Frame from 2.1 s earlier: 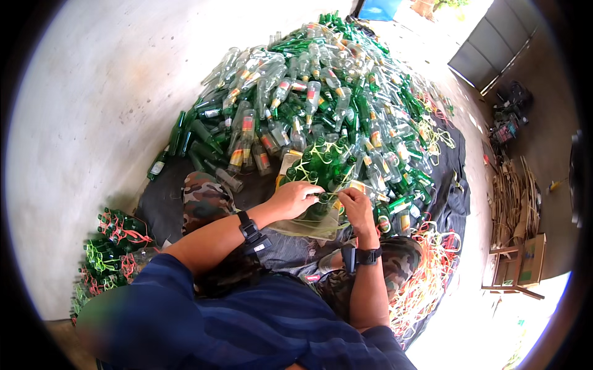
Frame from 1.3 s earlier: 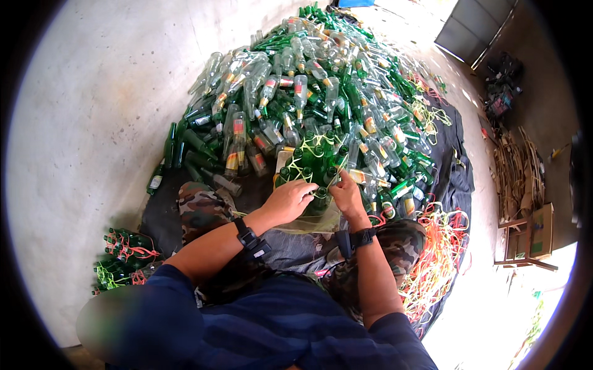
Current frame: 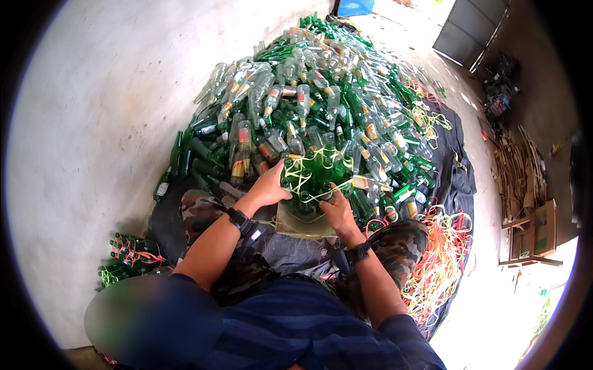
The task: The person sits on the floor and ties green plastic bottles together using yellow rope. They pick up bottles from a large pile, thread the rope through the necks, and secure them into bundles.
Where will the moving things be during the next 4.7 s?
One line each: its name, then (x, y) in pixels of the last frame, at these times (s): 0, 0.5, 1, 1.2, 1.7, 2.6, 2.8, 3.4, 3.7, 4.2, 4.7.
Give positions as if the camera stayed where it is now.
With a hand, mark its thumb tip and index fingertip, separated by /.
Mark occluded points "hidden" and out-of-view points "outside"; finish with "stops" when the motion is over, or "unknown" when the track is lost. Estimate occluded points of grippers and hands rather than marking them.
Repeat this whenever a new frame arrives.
yellow rope: (322, 193) (322, 193) (321, 195) (319, 196) (324, 195) (327, 198) (328, 198) (309, 191) (305, 188) stops
left hand: (291, 197)/(284, 158) (272, 176)/(276, 163) (311, 195)/(308, 193) (310, 200)/(308, 197) (309, 198)/(311, 197) (307, 193)/(303, 191) (307, 192)/(303, 190) (296, 176)/(293, 175) (296, 166)/(294, 164) (304, 162)/(302, 160) (306, 163)/(303, 160)
right hand: (322, 204)/(331, 184) (317, 200)/(327, 183) (318, 201)/(328, 186) (317, 200)/(326, 187) (317, 199)/(326, 188) (340, 205)/(341, 209) (344, 207)/(344, 211) (318, 204)/(318, 208) (314, 203)/(313, 208) stops

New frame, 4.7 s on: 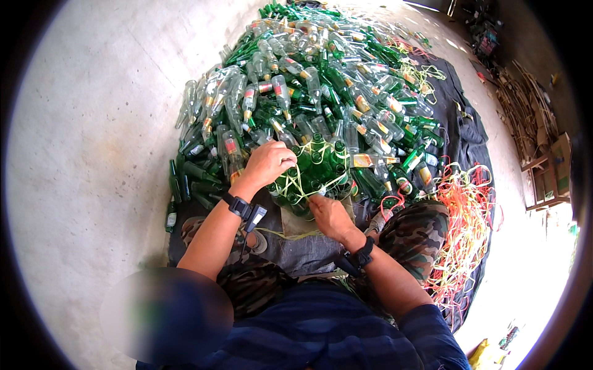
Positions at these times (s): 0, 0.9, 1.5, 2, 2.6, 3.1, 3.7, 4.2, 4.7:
yellow rope: (300, 187) (300, 186) (301, 189) (303, 193) (315, 192) (318, 195) stops
left hand: (293, 163)/(290, 161) (291, 164)/(294, 166) (289, 166)/(296, 170) (286, 171)/(295, 168) (305, 200)/(307, 193) (306, 199)/(309, 190) (305, 200)/(309, 190) (306, 198)/(308, 188) (311, 195)/(309, 194)
right hand: (311, 204)/(312, 205) (313, 207)/(312, 206) (314, 207)/(317, 208) (315, 210)/(319, 211) (320, 207)/(321, 208) (328, 195)/(328, 202) (329, 187)/(332, 199) (329, 191)/(332, 203) (339, 174)/(341, 187)

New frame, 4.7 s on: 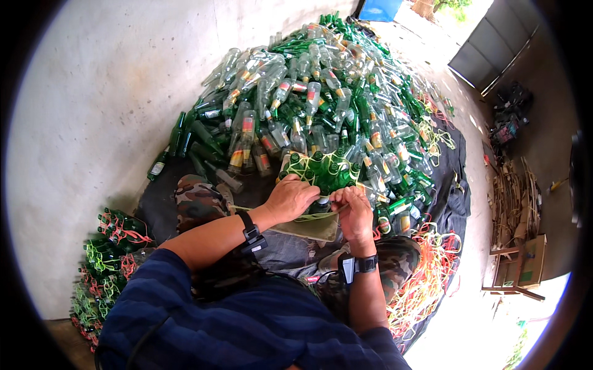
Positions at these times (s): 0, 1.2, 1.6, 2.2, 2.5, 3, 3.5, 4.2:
yellow rope: (326, 199) (328, 186) (334, 194) (333, 193) (334, 193) (329, 194) (320, 193) (319, 190)
left hand: (315, 198)/(313, 196) (317, 195)/(322, 184) (316, 194)/(322, 183) (316, 194)/(320, 184) (316, 194)/(319, 184) (313, 201)/(318, 186) (294, 199)/(283, 162) (285, 174)/(278, 169)
right hand: (350, 189)/(347, 200) (336, 187)/(332, 178) (346, 201)/(339, 199) (346, 199)/(347, 199) (346, 200)/(355, 189) (341, 196)/(350, 187) (340, 194)/(351, 186) (336, 202)/(349, 189)

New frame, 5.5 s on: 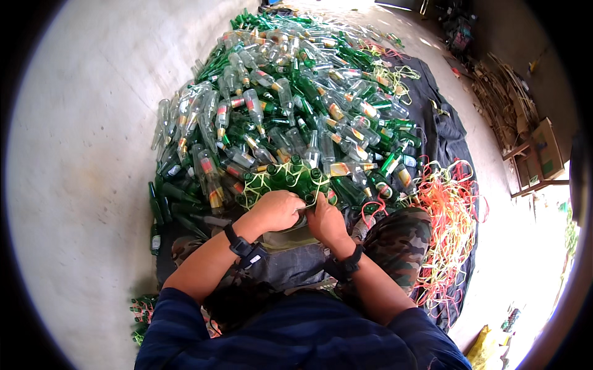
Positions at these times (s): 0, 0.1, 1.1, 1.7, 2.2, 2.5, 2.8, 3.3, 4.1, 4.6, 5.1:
yellow rope: (309, 204) (308, 203) (307, 205) (295, 198) (293, 194) (294, 193) (295, 194) (296, 195) (300, 204) (299, 202) (295, 200)
left hand: (294, 213)/(298, 212) (294, 211)/(297, 208) (285, 196)/(287, 198) (280, 183)/(277, 181) (284, 171)/(285, 167) (290, 170)/(290, 167) (292, 170)/(292, 169) (290, 171)/(292, 171) (293, 192)/(293, 174) (289, 211)/(293, 200) (293, 209)/(298, 202)
right hand: (308, 209)/(317, 200) (306, 209)/(317, 200) (324, 218)/(323, 218) (310, 213)/(309, 215) (303, 214)/(303, 215) (304, 214)/(303, 213) (304, 216)/(303, 214) (310, 218)/(307, 218) (310, 218)/(314, 218) (305, 212)/(306, 212) (299, 213)/(298, 216)

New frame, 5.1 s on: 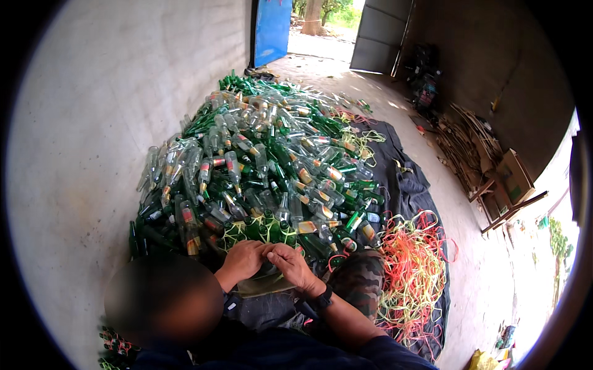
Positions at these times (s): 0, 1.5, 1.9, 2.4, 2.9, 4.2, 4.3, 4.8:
yellow rope: (266, 246) (286, 238) (292, 238) (289, 237) (290, 236) (269, 246) stops
left hand: (264, 254)/(269, 248) (274, 250)/(271, 251) (276, 247)/(270, 251) (276, 247)/(269, 251) (276, 248)/(269, 251) (222, 252)/(211, 232) (231, 261)/(218, 243) (249, 258)/(218, 243)
right hand: (269, 255)/(268, 259) (295, 218)/(295, 229) (301, 232)/(304, 234) (296, 236)/(298, 238) (296, 239)/(296, 231) (291, 237)/(287, 219) stops

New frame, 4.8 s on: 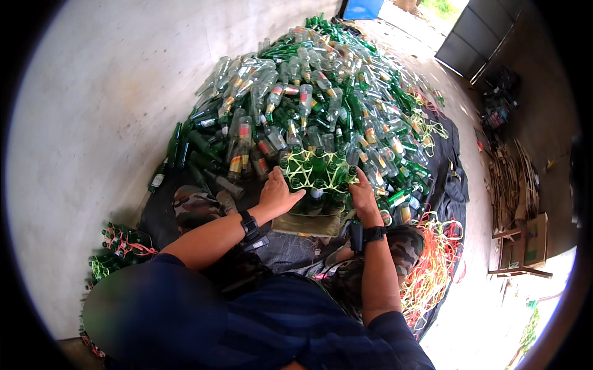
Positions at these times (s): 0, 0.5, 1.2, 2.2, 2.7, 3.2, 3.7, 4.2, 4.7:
yellow rope: (320, 186) (319, 188) (325, 200) (329, 200) (330, 200) (327, 202) (320, 195) (318, 191) (320, 189)
left hand: (302, 192)/(275, 166) (293, 174)/(290, 143) (317, 186)/(322, 183) (323, 201)/(324, 201) (322, 199)/(318, 197) (319, 188)/(317, 188) (313, 177)/(311, 175) (321, 169)/(319, 168) (325, 167)/(326, 167)
right hand: (348, 187)/(350, 170) (331, 207)/(345, 189) (324, 203)/(336, 190) (327, 203)/(338, 192) (330, 202)/(340, 194) (335, 211)/(335, 217) (330, 211)/(327, 216) (322, 212)/(321, 218) (325, 211)/(324, 213)

